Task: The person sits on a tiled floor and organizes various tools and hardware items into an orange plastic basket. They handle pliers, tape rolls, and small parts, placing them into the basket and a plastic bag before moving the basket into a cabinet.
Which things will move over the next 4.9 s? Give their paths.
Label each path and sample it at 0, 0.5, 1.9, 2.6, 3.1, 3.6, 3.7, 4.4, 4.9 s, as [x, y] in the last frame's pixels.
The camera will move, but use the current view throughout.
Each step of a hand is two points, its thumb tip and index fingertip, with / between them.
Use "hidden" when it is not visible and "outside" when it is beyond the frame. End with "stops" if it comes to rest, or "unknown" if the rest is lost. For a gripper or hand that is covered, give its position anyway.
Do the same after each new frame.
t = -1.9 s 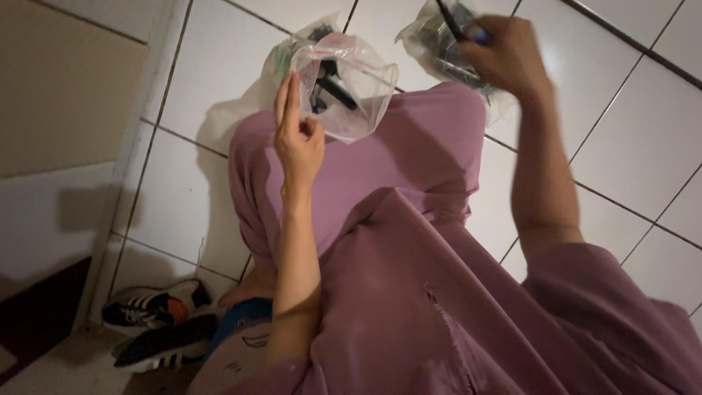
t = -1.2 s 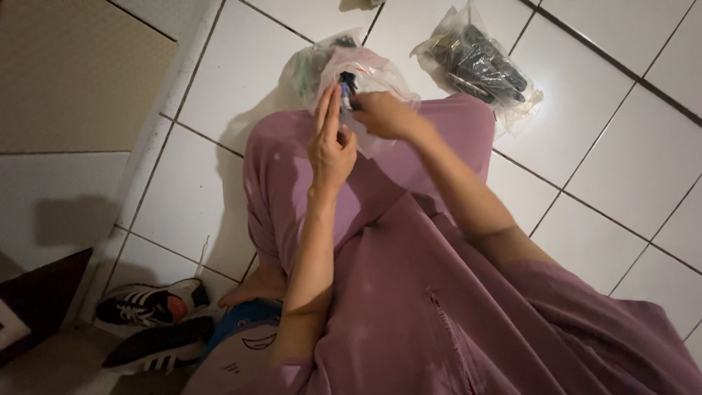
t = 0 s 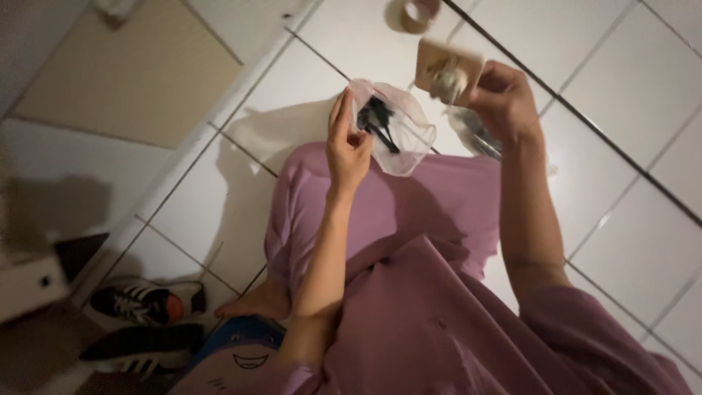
clear zip bag with red stripe: [392, 127] [285, 108] [389, 83] [396, 137] [400, 156] [375, 118] [372, 111] [382, 142] [367, 123]
cream electrical socket plate: [448, 74] outside hidden hidden hidden hidden hidden hidden hidden
brown packing tape roll: [419, 12] hidden [416, 22] [446, 146] [379, 146] [375, 121] [374, 122] hidden hidden
left hand: [362, 133]/[346, 90] [270, 113]/[222, 74] [359, 98]/[347, 38] [380, 148]/[383, 104] [368, 148]/[375, 119] [348, 146]/[325, 102] [363, 137]/[347, 108] [343, 137]/[333, 129] [351, 116]/[342, 106]
right hand: [460, 93]/[456, 73] outside [426, 47]/[434, 20] [485, 143]/[474, 144] [442, 154]/[458, 133] [449, 88]/[446, 85] [431, 97]/[431, 85] [432, 127]/[437, 126] [407, 139]/[396, 123]

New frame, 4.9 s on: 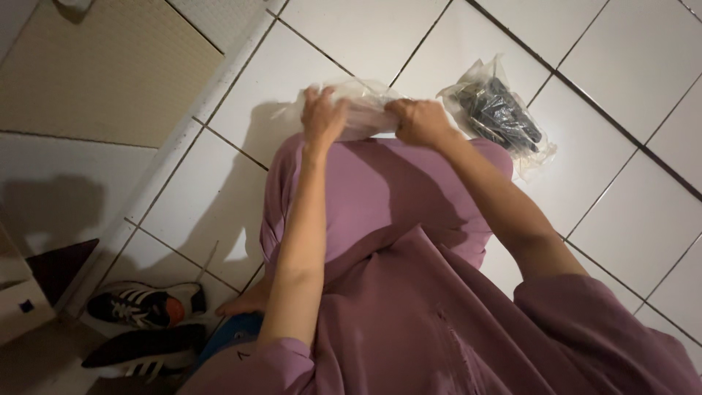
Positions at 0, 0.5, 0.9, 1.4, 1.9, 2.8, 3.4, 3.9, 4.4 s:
clear zip bag with red stripe: [360, 110] [377, 105] [357, 77] outside outside hidden hidden hidden hidden
clear bag of black tools: [496, 112] [496, 112] [496, 112] [496, 112] [496, 112] [496, 112] [483, 124] [505, 113] [497, 103]
brown packing tape roll: hidden [361, 120] [348, 106] outside outside hidden hidden hidden hidden
clear bag of small green and dark parts: hidden hidden [365, 123] outside outside hidden hidden hidden hidden
left hand: [343, 103]/[332, 92] [363, 118]/[355, 87] [325, 87]/[331, 89] outside outside [367, 35]/[361, 7] [449, 122]/[429, 115] [498, 111]/[479, 93] [522, 130]/[526, 124]
right hand: [402, 124]/[390, 108] [392, 132]/[390, 91] [387, 72]/[383, 73] outside outside [438, 65]/[430, 54] [531, 152]/[533, 168] [560, 129]/[544, 137] [527, 145]/[515, 142]

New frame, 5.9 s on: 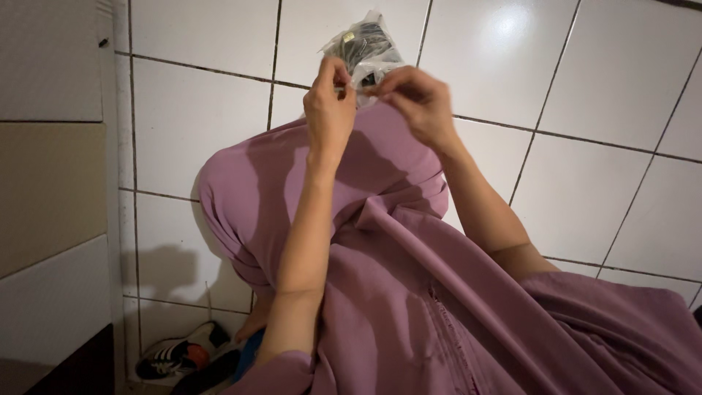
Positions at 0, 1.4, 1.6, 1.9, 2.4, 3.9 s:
clear bag of black tools: [364, 55] [228, 34] [205, 77] [159, 152] [36, 223] hidden
left hand: [348, 82]/[344, 74] [301, 65]/[248, 20] [278, 86]/[232, 46] [217, 139]/[101, 92] [81, 151]/[44, 161] unknown

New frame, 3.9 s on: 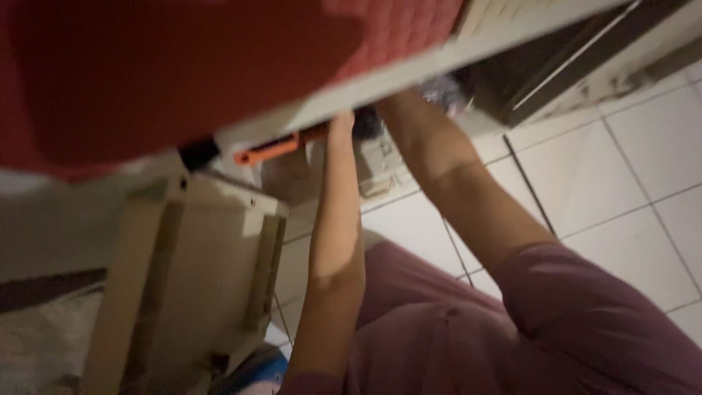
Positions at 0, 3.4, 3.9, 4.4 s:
beige plastic cabinet door: [186, 285] hidden hidden [297, 185]
off-white plastic cabinet door: [603, 60] hidden hidden [419, 154]

